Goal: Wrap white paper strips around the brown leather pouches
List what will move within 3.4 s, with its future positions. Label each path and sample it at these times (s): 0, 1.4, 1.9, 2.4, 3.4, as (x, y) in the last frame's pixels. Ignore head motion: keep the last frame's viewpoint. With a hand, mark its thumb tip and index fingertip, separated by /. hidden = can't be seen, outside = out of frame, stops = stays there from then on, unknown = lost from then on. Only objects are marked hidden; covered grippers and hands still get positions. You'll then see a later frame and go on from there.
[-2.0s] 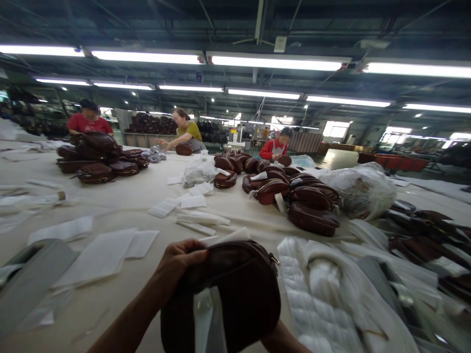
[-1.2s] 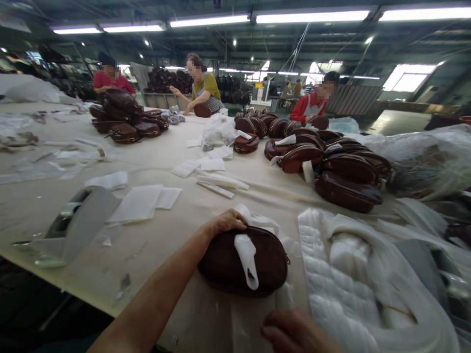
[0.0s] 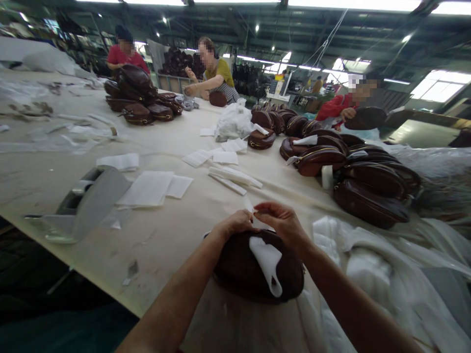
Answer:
left hand: (260, 230)/(255, 231) (255, 231)/(258, 228) (257, 226)/(257, 228) (254, 245)/(252, 251) (252, 291)/(261, 269)
right hand: (256, 216)/(255, 211) (268, 277)/(260, 258) (261, 281)/(252, 272) (262, 280)/(254, 274) (267, 288)/(256, 271)

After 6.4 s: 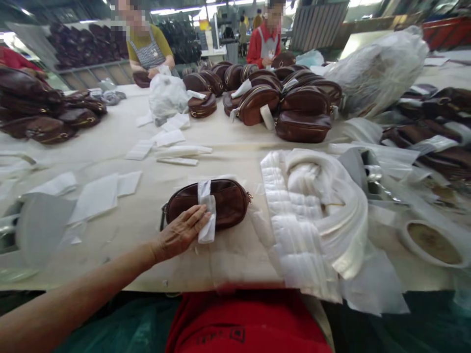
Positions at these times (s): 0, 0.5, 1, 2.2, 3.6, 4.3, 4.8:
long white wrapping strip: hidden (215, 245) hidden (206, 225) (200, 261) (205, 205) (203, 196)
left hand: (194, 226)/(211, 216) (199, 227)/(210, 213) (203, 233)/(208, 213) (201, 236)/(207, 218) (205, 229)/(208, 221) (203, 242)/(207, 225) (207, 212)/(211, 205)

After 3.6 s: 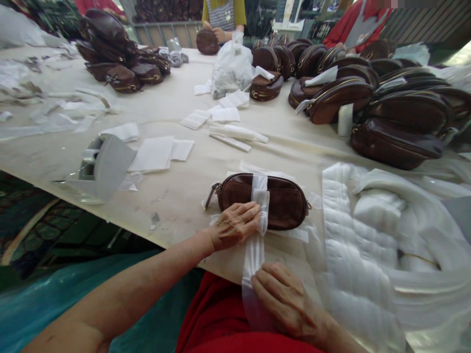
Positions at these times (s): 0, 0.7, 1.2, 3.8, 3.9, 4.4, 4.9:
long white wrapping strip: (254, 260) (261, 200) (260, 188) (261, 196) stops
left hand: (257, 225)/(261, 217) (250, 236)/(258, 220) (264, 208)/(267, 201) (265, 208)/(268, 193) stops
right hand: (266, 296)/(250, 288) (268, 189)/(258, 192) (259, 186)/(260, 193) (311, 200)/(313, 211) (311, 200)/(313, 211) (259, 179)/(260, 180) (258, 169)/(264, 177)

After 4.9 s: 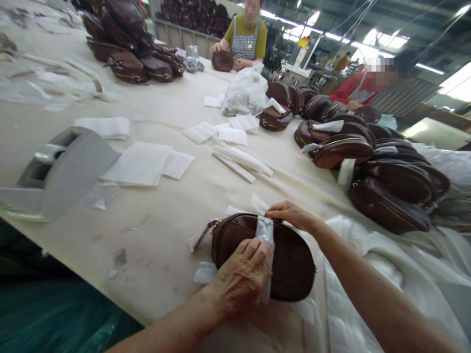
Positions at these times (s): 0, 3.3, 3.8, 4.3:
brown leather pouch: (263, 257) hidden hidden (288, 273)
long white wrapping strip: (266, 245) hidden hidden (284, 274)
right hand: (265, 212)/(268, 219) outside unknown

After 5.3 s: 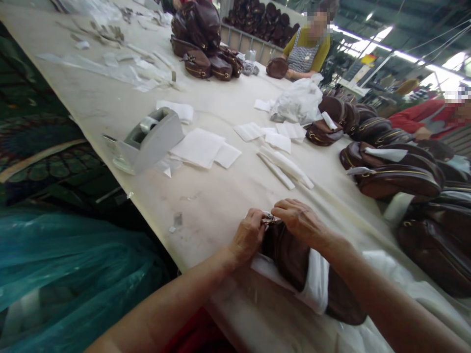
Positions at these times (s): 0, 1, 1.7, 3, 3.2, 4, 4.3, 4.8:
brown hang tag with string: hidden (269, 207) (268, 206) (261, 205) (261, 205) (262, 202) (261, 197) (285, 197)
left hand: (261, 223)/(267, 221) (264, 227)/(271, 226) (257, 223)/(261, 225) (264, 222)/(262, 213) (262, 221)/(267, 220) (253, 218)/(254, 217) (255, 217)/(253, 217) (263, 215)/(261, 219)
right hand: (277, 216)/(274, 222) (273, 218)/(269, 226) (275, 219)/(265, 222) (268, 221)/(262, 226) (269, 222)/(262, 225) (262, 203)/(268, 205) (257, 205)/(261, 202) (277, 200)/(278, 199)

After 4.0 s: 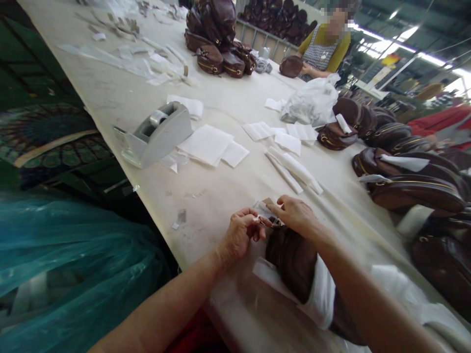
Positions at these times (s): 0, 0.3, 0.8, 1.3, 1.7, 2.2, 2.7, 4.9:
brown hang tag with string: (269, 205) (268, 200) (295, 202) (285, 214) (280, 212) (274, 213) (268, 218) hidden
left hand: (260, 221)/(260, 220) (262, 220)/(260, 220) (270, 219)/(267, 223) (258, 207)/(260, 206) (276, 224)/(272, 204) (275, 217)/(270, 205) (273, 216)/(267, 215) unknown
right hand: (269, 205)/(275, 208) (263, 207)/(267, 204) (286, 204)/(287, 203) (284, 217)/(283, 215) (275, 218)/(276, 219) (275, 221)/(271, 196) (279, 211)/(283, 191) outside

